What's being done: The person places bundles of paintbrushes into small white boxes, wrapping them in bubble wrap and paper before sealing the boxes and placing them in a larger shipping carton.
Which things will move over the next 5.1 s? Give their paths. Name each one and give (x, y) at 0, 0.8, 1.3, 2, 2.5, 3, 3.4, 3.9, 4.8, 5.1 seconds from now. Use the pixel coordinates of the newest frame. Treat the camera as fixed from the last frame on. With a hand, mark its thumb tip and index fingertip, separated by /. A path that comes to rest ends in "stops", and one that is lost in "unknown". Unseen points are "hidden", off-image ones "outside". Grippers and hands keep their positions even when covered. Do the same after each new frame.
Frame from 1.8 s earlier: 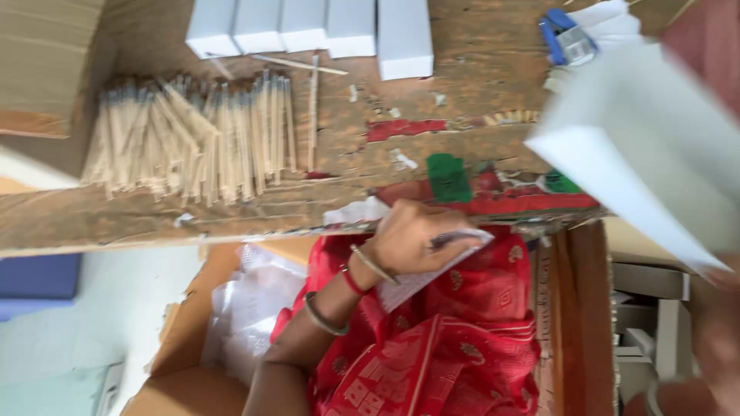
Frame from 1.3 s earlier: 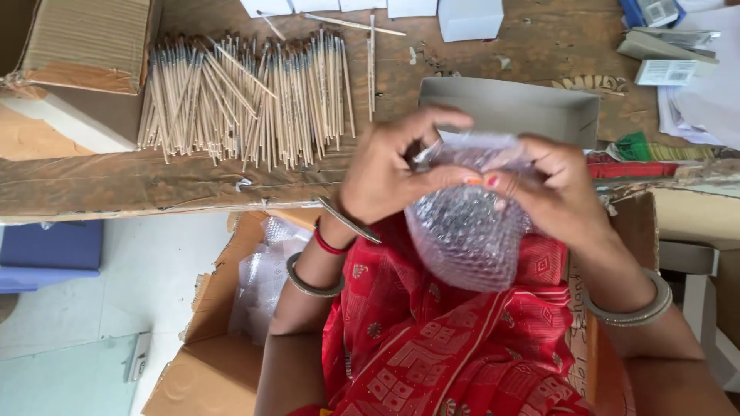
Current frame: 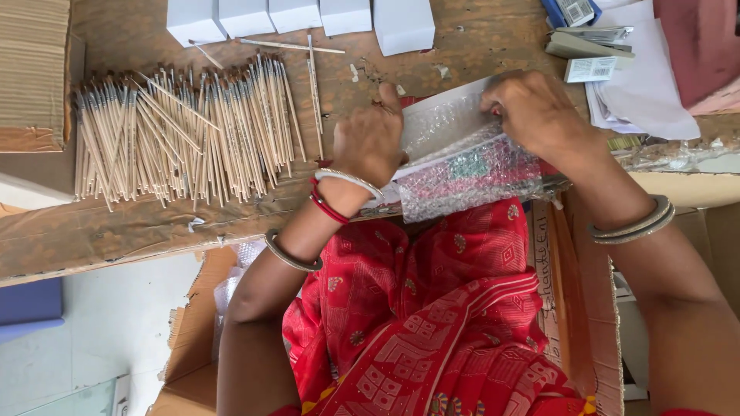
open white box tray: (449, 125) (446, 69) (408, 133) (408, 133) (408, 133) (422, 134) (437, 150) (442, 144) (466, 138) (400, 156)
bubble wrap sheet: (468, 173) (451, 75) (413, 144) (413, 144) (413, 144) (413, 144) (413, 144) (413, 144) (413, 144) (409, 163)
white paper sheet: (642, 87) (642, 87) (642, 87) (641, 73) (696, 71) (422, 115) (416, 120) (409, 126) (330, 149) (330, 149)
small blue staple box: (591, 69) (591, 69) (591, 69) (591, 69) (591, 69) (591, 69) (591, 69) (591, 69) (520, 59) (425, 146)
bundle of wooden paintbrushes: (275, 121) (275, 121) (275, 121) (275, 121) (275, 121) (275, 121) (275, 121) (275, 121) (275, 121) (240, 128)
closed white box: (404, 24) (404, 24) outside outside stops
left hand: (405, 149)/(389, 95) (394, 126)/(407, 99) (438, 50)/(442, 12) (566, 120)/(574, 122) (586, 150)/(626, 125) (525, 235)/(549, 232) (433, 98)/(438, 94) (401, 140)/(414, 126) (411, 142)/(426, 122) (293, 75)/(282, 84)
right hand: (518, 108)/(487, 106) (510, 98)/(495, 81) outside (626, 92)/(628, 88) (682, 42)/(667, 42) (452, 126)/(432, 120) (456, 134)/(433, 132) (468, 144)/(445, 141) (528, 83)/(550, 40) (452, 151)/(454, 115)

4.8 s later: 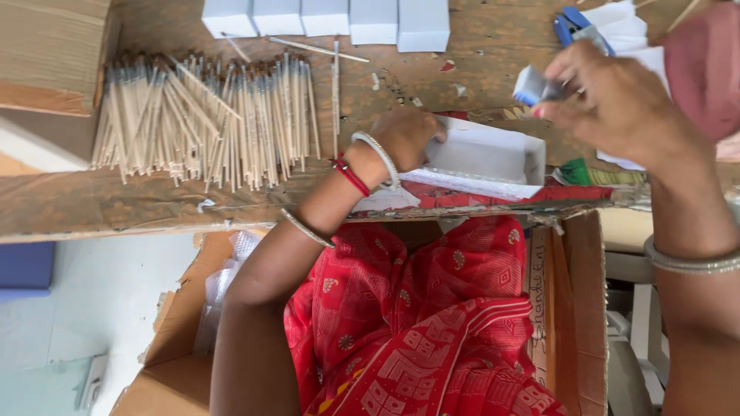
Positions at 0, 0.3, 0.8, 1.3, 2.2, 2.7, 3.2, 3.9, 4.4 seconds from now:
open white box tray: (476, 158) (427, 163) (444, 118) stops
bubble wrap sheet: (474, 177) (432, 171) (449, 159) (457, 173) stops
small blue staple box: (536, 89) (451, 156) (456, 109) stops
bundle of wooden paintbrushes: (295, 118) (260, 124) (247, 83) (217, 19) (323, 77) (370, 166) (458, 295) (426, 303) (429, 301)
left hand: (420, 157)/(437, 140) (314, 80)/(301, 88) (270, 96)/(239, 83) (226, 42)/(200, 27) (349, 112)/(342, 99) (391, 212)/(393, 198) (395, 307)/(396, 301) (425, 293)/(432, 275) (424, 288)/(431, 273)
right hand: (540, 113)/(564, 75) (463, 169)/(468, 135) (485, 171)/(484, 143) (421, 177)/(413, 139) (276, 101)/(291, 57) (343, 224)/(329, 169) (432, 315)/(430, 308) (412, 335)/(406, 321) (414, 337)/(408, 324)

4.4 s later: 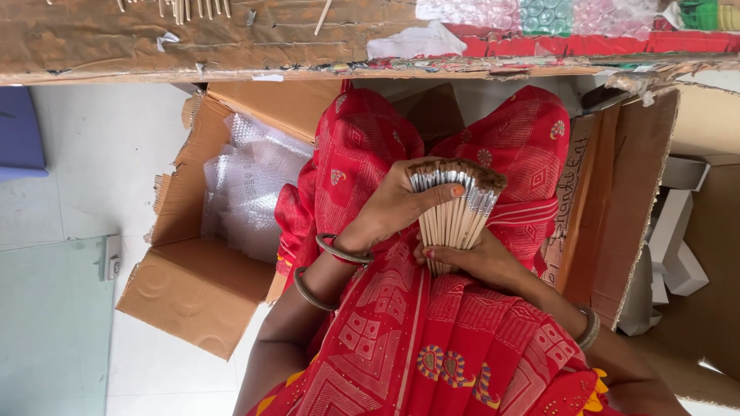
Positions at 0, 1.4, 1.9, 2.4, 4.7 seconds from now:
bundle of wooden paintbrushes: (453, 211) (531, 182) (530, 175) (511, 178) (533, 204)
right hand: (433, 250)/(426, 236) (493, 207)/(495, 182) (473, 216)/(470, 192) (474, 213)/(480, 183) (496, 230)/(509, 213)

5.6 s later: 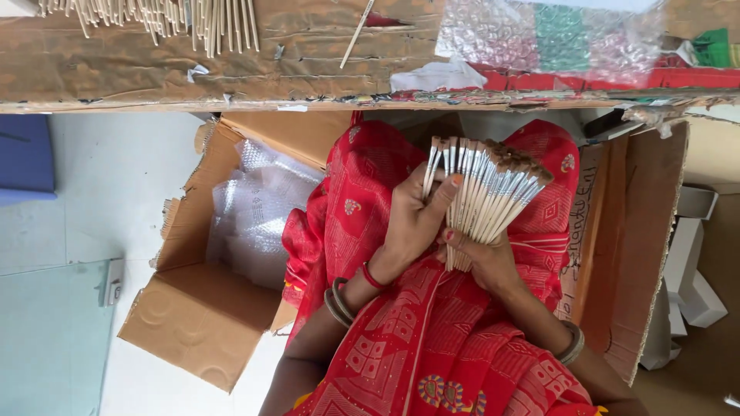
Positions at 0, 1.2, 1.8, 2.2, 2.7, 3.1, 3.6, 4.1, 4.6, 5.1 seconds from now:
bundle of wooden paintbrushes: (483, 199) (485, 196) (494, 198) stops
left hand: (452, 181)/(451, 188) (461, 171)/(463, 176) (431, 161)/(438, 179) (445, 168)/(443, 181) (434, 160)/(436, 174) (468, 178)/(452, 157) (463, 171)/(454, 169) (452, 164)/(442, 169) (437, 172)/(425, 161) (439, 141)/(426, 123)
right hand: (450, 234)/(450, 217) (454, 225)/(448, 215) (461, 226)/(457, 216) (459, 225)/(461, 209) (462, 226)/(455, 219) (463, 226)/(459, 215) (468, 222)/(462, 214) (471, 224)/(462, 216) (474, 227)/(458, 234) (473, 234)/(456, 241)

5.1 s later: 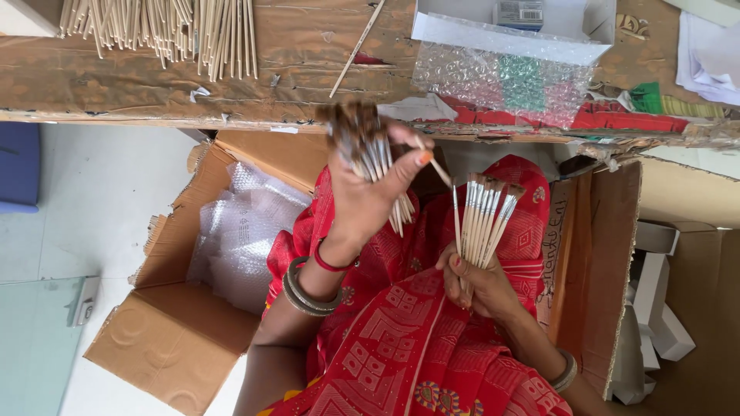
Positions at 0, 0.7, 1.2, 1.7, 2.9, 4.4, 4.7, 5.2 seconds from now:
bundle of wooden paintbrushes: (476, 223) (456, 264) (472, 217) (461, 216) (450, 222) (430, 209) (395, 205) (392, 189)
left hand: (428, 165)/(416, 149) (414, 226)/(403, 216) (441, 197)/(432, 183) (439, 197)/(432, 187) (444, 200)/(439, 191) (436, 201)/(433, 197) (423, 197)/(416, 182) (428, 203)/(421, 176)
right hand: (458, 255)/(443, 263) (439, 288)/(429, 283) (455, 245)/(442, 234) (450, 246)/(433, 239) (451, 249)/(434, 262) (454, 250)/(435, 257) (456, 244)/(437, 264) (458, 241)/(446, 277)

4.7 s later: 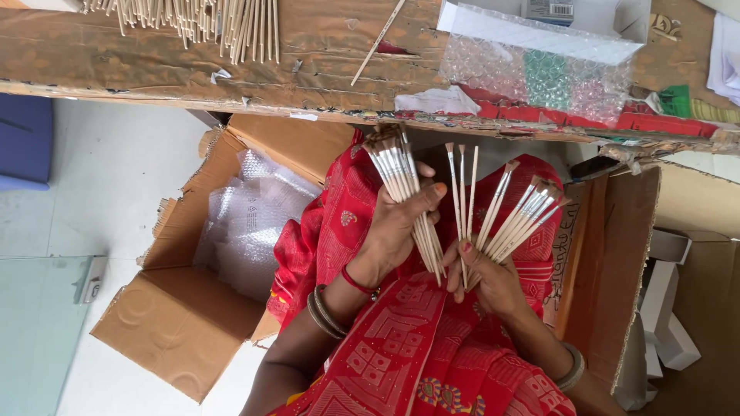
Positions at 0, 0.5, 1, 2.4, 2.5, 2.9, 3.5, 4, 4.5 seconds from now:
bundle of wooden paintbrushes: (410, 199) (409, 182) (470, 216) (434, 204) (435, 205) (422, 201) (428, 203) (425, 201) (430, 209)
left hand: (441, 192)/(434, 177) (446, 199)/(441, 171) (456, 236)/(468, 202) (455, 202)/(449, 189) (457, 202)/(450, 197) (448, 199)/(438, 176) (455, 204)/(446, 187) (457, 205)/(449, 184) (460, 209)/(457, 194)
right hand: (469, 242)/(448, 261) (472, 239)/(457, 274) (533, 235)/(528, 282) (458, 235)/(438, 264) (457, 234)/(435, 263) (462, 230)/(445, 265) (461, 237)/(445, 278) (474, 257)/(450, 296) (467, 252)/(445, 295)

